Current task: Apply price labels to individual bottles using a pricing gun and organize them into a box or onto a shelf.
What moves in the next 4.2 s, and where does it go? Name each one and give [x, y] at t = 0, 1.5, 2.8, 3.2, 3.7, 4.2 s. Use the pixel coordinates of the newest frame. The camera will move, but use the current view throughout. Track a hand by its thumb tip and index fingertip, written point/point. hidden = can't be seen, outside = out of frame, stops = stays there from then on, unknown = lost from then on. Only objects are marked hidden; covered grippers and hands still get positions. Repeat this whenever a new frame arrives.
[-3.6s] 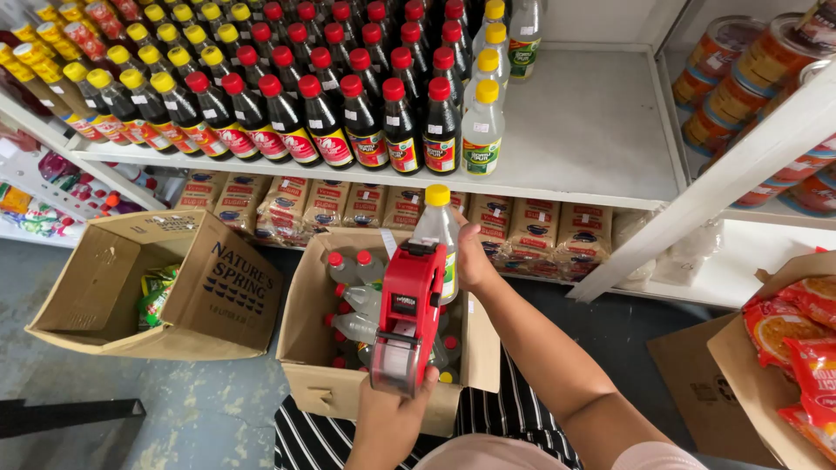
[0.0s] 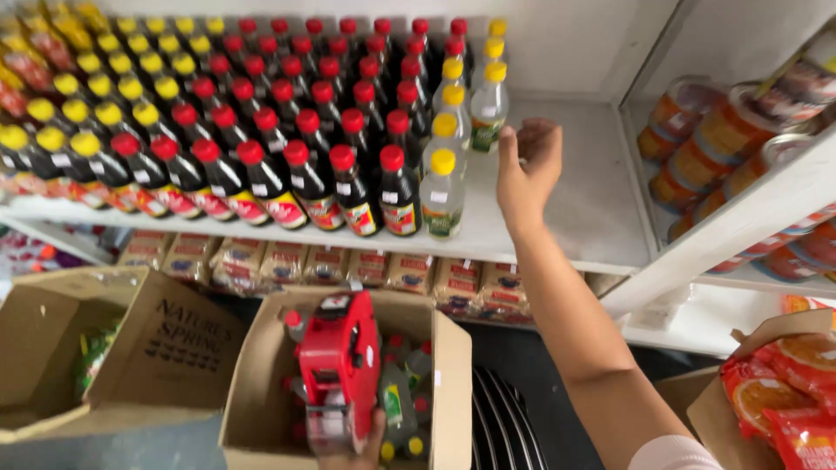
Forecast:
red pricing gun: [341, 372] [299, 421] [294, 413] [261, 429] [227, 459] [327, 431]
yellow-capped clear vinegar bottle: hidden hidden [366, 410] [356, 400] [367, 319] [365, 336]
left hand: [375, 417]/[339, 393] [347, 447]/[321, 429] [340, 444]/[328, 434] [316, 445]/[309, 425] [298, 468]/[287, 435] outside
right hand: [500, 135]/[526, 124] [383, 376]/[388, 365] [366, 411]/[371, 391] [365, 402]/[365, 379] [404, 327]/[343, 298] [394, 340]/[344, 331]

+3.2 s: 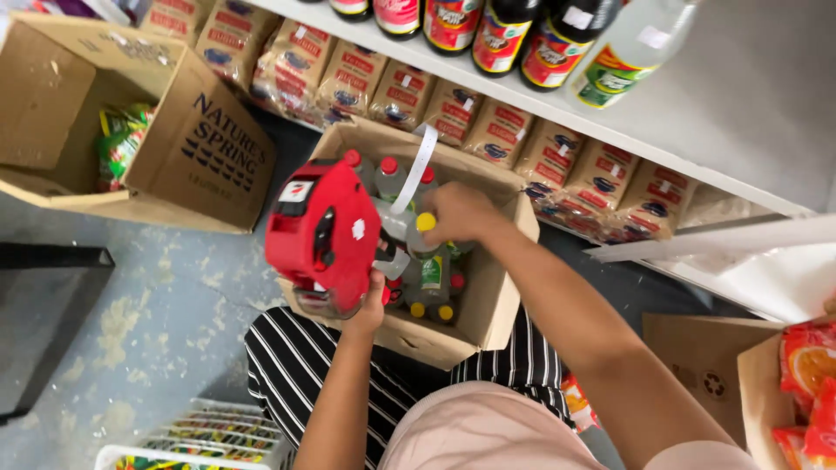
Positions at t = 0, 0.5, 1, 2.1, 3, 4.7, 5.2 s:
red pricing gun: [324, 239] [306, 265] [416, 268] [451, 278] [421, 286] hidden hidden
yellow-capped clear vinegar bottle: [423, 238] [514, 159] [481, 180] [488, 185] [520, 198] outside outside
left hand: [381, 271]/[373, 249] [382, 295]/[369, 258] [446, 333]/[434, 312] [475, 356]/[461, 347] [452, 360]/[429, 317] unknown
right hand: [434, 243]/[436, 220] [566, 181]/[478, 117] [520, 191]/[446, 161] [527, 195]/[464, 162] [567, 182]/[515, 152] [729, 8]/outside outside

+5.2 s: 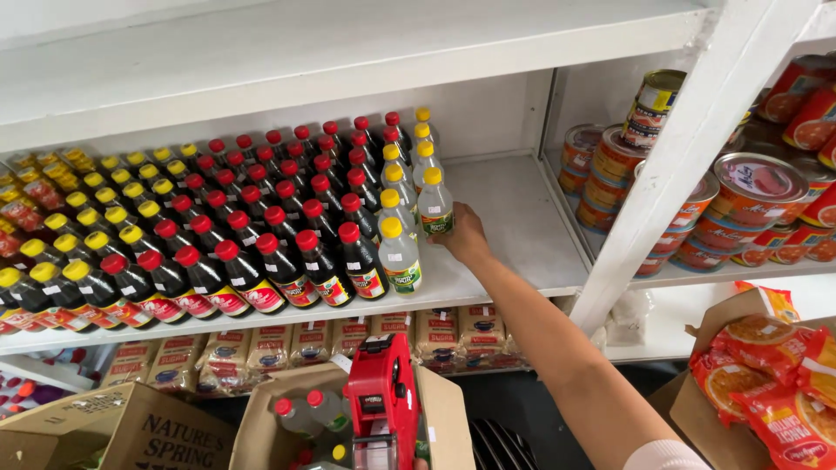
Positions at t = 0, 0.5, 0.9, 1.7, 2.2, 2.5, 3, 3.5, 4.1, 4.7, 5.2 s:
yellow-capped clear vinegar bottle: [435, 206] [435, 213] [431, 237] stops
yellow-capped clear vinegar bottle: hidden hidden hidden hidden hidden hidden outside [347, 431] [381, 440] [392, 419] [392, 425]
right hand: [429, 242]/[445, 210] [432, 245]/[457, 206] [367, 406]/[358, 401] outside outside outside outside [371, 403]/[337, 395] [397, 402]/[359, 417] [425, 398]/[380, 374] [429, 415]/[380, 380]

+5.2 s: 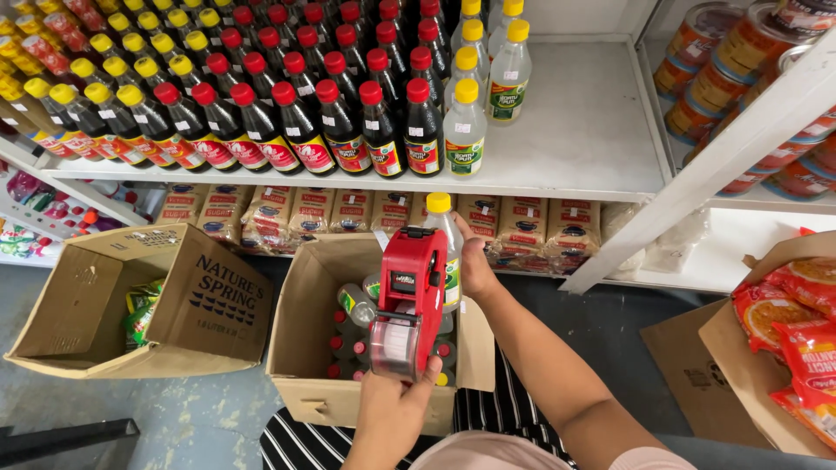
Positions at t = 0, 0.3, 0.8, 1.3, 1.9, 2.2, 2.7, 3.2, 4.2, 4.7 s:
red pricing gun: [409, 303] [409, 316] [382, 319] [375, 320] [376, 316] [390, 307] [400, 287] [399, 280] [308, 358] [284, 377]
yellow-capped clear vinegar bottle: [441, 252] [447, 245] [451, 247] [454, 258] [485, 217] [524, 116] [510, 97] [506, 84] [494, 129] [494, 129]
left hand: [436, 364]/[425, 361] [433, 376]/[423, 351] [416, 376]/[403, 351] [409, 375]/[397, 359] [409, 373]/[395, 350] [420, 363]/[406, 333] [426, 339]/[405, 323] [429, 328]/[414, 307] [353, 385]/[346, 366] [340, 388]/[328, 371]
right hand: [482, 243]/[431, 216] [490, 246]/[438, 213] [484, 210]/[441, 217] [458, 243]/[447, 221] [515, 200]/[487, 173] [526, 106]/[526, 83] [492, 119]/[525, 67] [488, 126]/[522, 87] [403, 355]/[388, 358] [400, 394]/[400, 394]

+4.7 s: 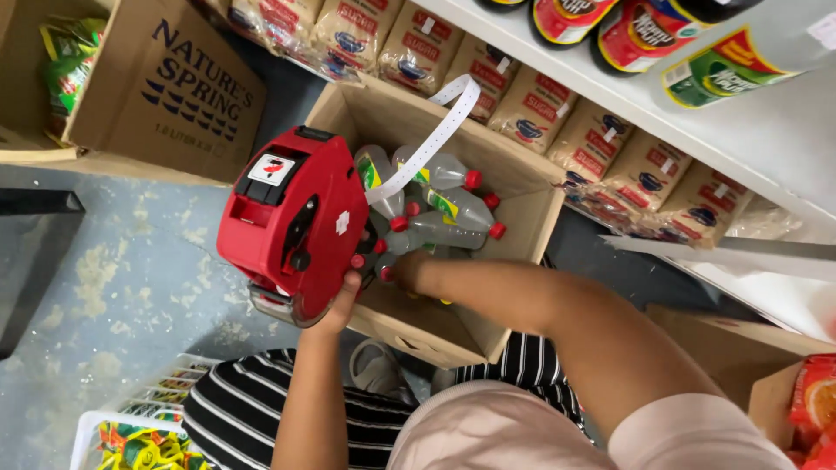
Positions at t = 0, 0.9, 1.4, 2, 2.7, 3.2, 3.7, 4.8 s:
red pricing gun: [294, 225] [292, 202] [284, 200] [458, 257] [487, 242] [465, 256] [468, 254] [496, 211]
yellow-capped clear vinegar bottle: [428, 287] [420, 279] [576, 198] [533, 168] [570, 164] [577, 145] [625, 154] outside
left hand: [364, 271]/[352, 235] [361, 254]/[358, 227] [365, 275]/[366, 224] [476, 338]/[463, 303] [494, 330]/[474, 318] [473, 344]/[466, 307] [478, 336]/[469, 280] [494, 292]/[487, 238]
right hand: [412, 260]/[410, 257] [436, 287]/[418, 274] [681, 179]/[588, 128] [608, 144]/[540, 114] [663, 154]/[575, 105] [678, 142]/[606, 82] [675, 128]/[668, 84] [793, 39]/outside

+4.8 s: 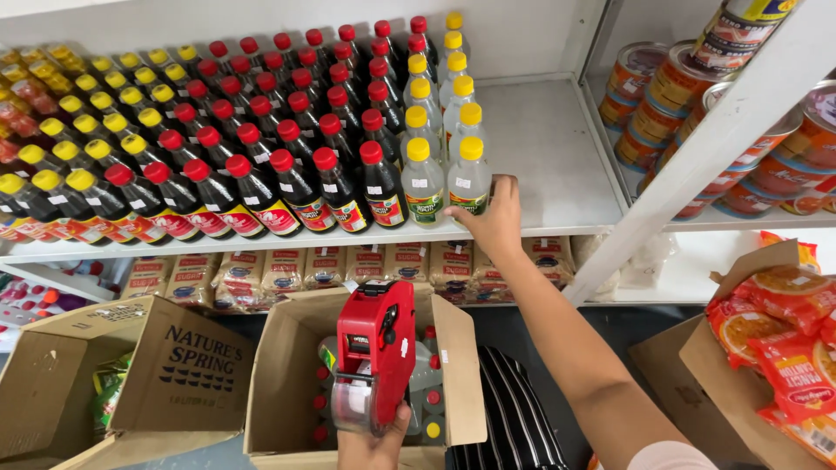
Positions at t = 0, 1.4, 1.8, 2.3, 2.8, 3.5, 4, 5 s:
red pricing gun: [374, 356] [303, 412] [312, 416] [309, 430] [225, 445] [324, 407] [347, 400] [351, 408]
yellow-capped clear vinegar bottle: [469, 180] [458, 209] stops
yellow-capped clear vinegar bottle: [432, 428] [432, 428] [432, 428] [408, 428] [378, 428] [385, 339] [383, 325] [401, 317]
left hand: [404, 410]/[379, 376] [356, 441]/[341, 433] [359, 438]/[346, 422] [360, 447]/[341, 432] [291, 447]/[284, 421] [366, 449]/[357, 432] [385, 452]/[372, 444] [387, 466]/[367, 434]
right hand: [447, 211]/[494, 174] [412, 432]/[411, 430] outside outside [401, 410]/[377, 422] [406, 297]/[360, 323] [404, 293]/[365, 298] [404, 296]/[387, 281]

